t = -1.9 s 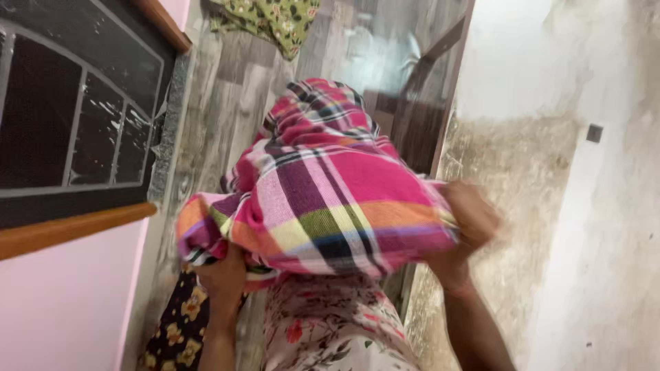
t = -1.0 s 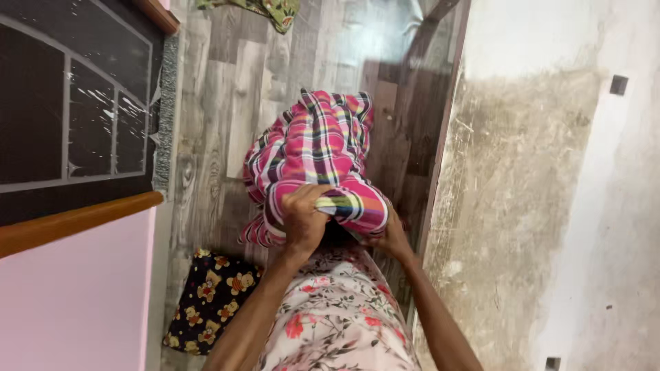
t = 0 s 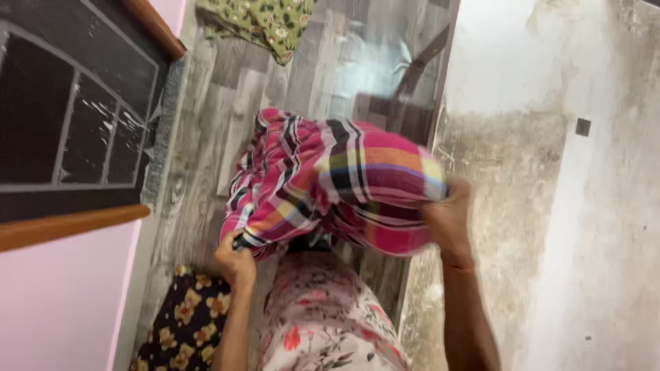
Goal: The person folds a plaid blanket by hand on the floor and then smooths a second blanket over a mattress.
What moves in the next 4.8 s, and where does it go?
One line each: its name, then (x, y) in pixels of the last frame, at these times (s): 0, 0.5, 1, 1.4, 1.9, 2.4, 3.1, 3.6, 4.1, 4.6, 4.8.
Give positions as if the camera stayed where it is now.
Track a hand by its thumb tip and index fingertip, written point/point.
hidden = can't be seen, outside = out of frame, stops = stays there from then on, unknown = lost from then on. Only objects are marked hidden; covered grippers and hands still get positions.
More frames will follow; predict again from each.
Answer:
pink plaid padded blanket: (322, 185) (324, 205) (337, 194) (325, 177) (342, 159) (310, 175) (340, 179) (365, 171) (360, 168) (355, 173) (349, 182)
left hand: (242, 238)/(242, 227) (359, 245)/(374, 203) (354, 214)/(356, 201) (236, 177)/(230, 165) (252, 208)/(246, 194) (358, 229)/(377, 181) (330, 176)/(339, 159) (342, 154)/(335, 143) (391, 223)/(393, 175) (372, 230)/(374, 205) (407, 257)/(402, 223)
right hand: (405, 195)/(403, 181) (374, 254)/(378, 237) (371, 277)/(383, 235) (417, 198)/(428, 186) (438, 181)/(460, 179) (383, 219)/(389, 206) (435, 198)/(447, 187) (486, 181)/(515, 184) (398, 214)/(402, 199) (402, 254)/(417, 222) (388, 253)/(405, 225)

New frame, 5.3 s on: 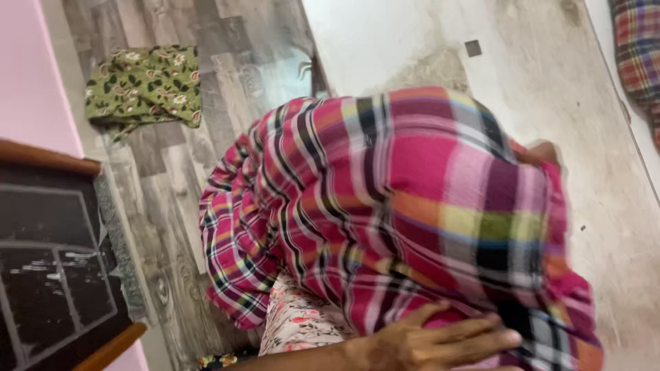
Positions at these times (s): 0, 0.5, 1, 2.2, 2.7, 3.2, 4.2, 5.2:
pink plaid padded blanket: (382, 211) (406, 202) (435, 205) (413, 148) (402, 162) (399, 159) (407, 125) (492, 95)
left hand: outside/(501, 355) (461, 228)/(475, 211) (414, 135)/(400, 124) (389, 181)/(374, 144) (351, 193)/(341, 178) (399, 211)/(394, 207) (364, 211)/(364, 203) (580, 21)/(564, 32)
right hand: (516, 223)/(529, 211) (506, 227)/(502, 216) (493, 229)/(495, 218) (449, 217)/(463, 212) (378, 264)/(381, 278) (378, 235)/(379, 230) (512, 127)/(526, 118) outside

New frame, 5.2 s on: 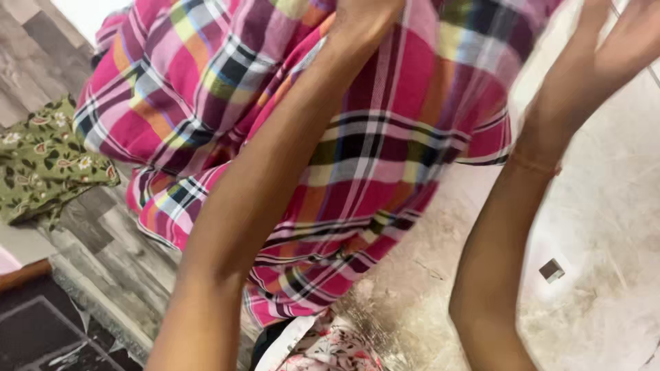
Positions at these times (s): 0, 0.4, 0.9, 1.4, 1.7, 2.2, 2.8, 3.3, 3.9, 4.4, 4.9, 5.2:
pink plaid padded blanket: (309, 134) (294, 115) (292, 115) (352, 130) (351, 133) (346, 153) (405, 191) (396, 192) (447, 189) (495, 240) (534, 263) (539, 239)
left hand: outside (365, 38)/(358, 37) (276, 223)/(236, 162) (478, 82)/(456, 78) (417, 191)/(409, 143) (353, 218)/(348, 179) (460, 184)/(438, 168) (347, 292)/(382, 268) (429, 297)/(451, 277) (516, 305)/(553, 273) (551, 241)/(581, 202) (591, 208)/(619, 165)
right hand: outside (308, 248)/(356, 233) (345, 233)/(349, 211) (645, 69)/outside (448, 254)/(480, 243) (375, 266)/(387, 260) outside (393, 326)/(414, 327) (440, 313)/(469, 317) (549, 348)/(571, 353) (601, 313)/(636, 323) (645, 284)/outside

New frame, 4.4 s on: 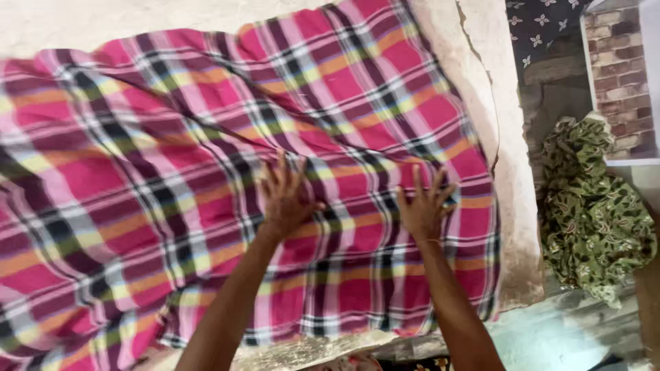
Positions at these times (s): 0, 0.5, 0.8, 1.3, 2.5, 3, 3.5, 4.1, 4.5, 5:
pink plaid padded blanket: (242, 196) (287, 169) (293, 130) (284, 103) (251, 198) (140, 223) (97, 202) outside outside outside
left hand: (325, 207)/(304, 158) (276, 136)/(242, 88) (284, 61)/(246, 8) (275, 83)/(254, 48) (288, 248)/(270, 220) outside outside outside outside outside
right hand: (397, 189)/(418, 166) (394, 114)/(424, 85) (403, 41)/(435, 14) (395, 91)/(410, 69) (397, 196)/(407, 175) (86, 212)/(77, 174) (85, 183)/(83, 157) outside/(10, 158) outside outside

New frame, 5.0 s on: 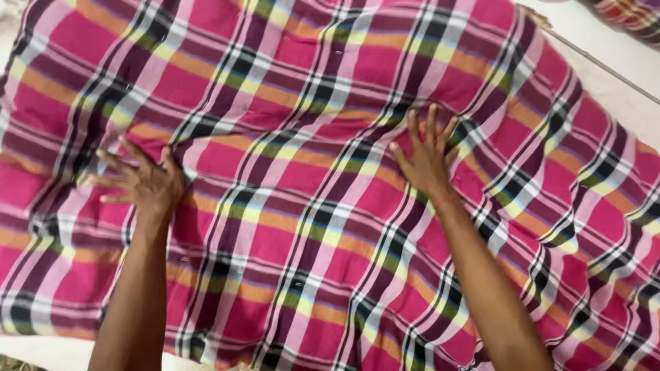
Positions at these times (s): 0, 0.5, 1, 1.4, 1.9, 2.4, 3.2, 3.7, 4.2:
pink plaid padded blanket: (340, 180) (346, 212) (355, 265) (382, 263) (407, 282) (330, 238) (237, 136) (284, 111) (272, 139)
left hand: (164, 150)/(115, 140) (265, 164)/(241, 132) (289, 265)/(268, 228) (257, 294)/(242, 244) (243, 221)/(220, 179) (226, 169)/(214, 135) (155, 82)/(132, 48) outside (224, 76)/(230, 47)
right hand: (390, 149)/(411, 112) (392, 188)/(406, 159) (353, 297)/(370, 262) outside/(294, 337) (458, 369)/(486, 352) (428, 310)/(459, 299) (245, 141)/(263, 134) (314, 84)/(355, 73) (285, 96)/(308, 85)

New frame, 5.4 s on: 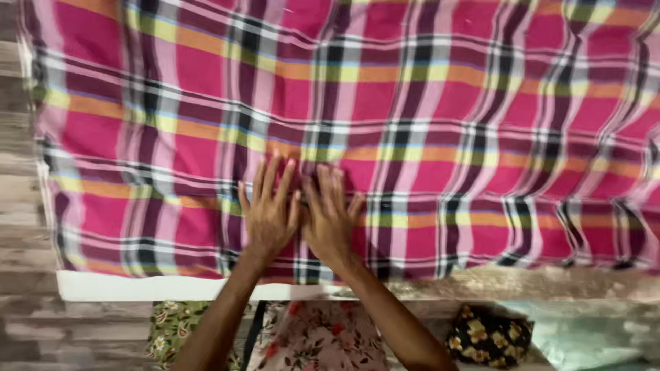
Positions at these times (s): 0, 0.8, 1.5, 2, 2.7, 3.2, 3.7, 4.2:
pink plaid padded blanket: (376, 124) (396, 143) (372, 109) (366, 115) (366, 115) (366, 115) (366, 115) (462, 139)
left hand: (293, 192)/(282, 163) (283, 180)/(253, 155) (278, 70)/(251, 27) outside outside (345, 107)/(344, 63) (327, 199)/(313, 169) (403, 190)/(383, 164)
right hand: (303, 206)/(308, 179) (547, 246)/(543, 242) (382, 100)/(385, 71) outside outside (403, 99)/(417, 71) (436, 193)/(468, 178) (629, 233)/(645, 220)

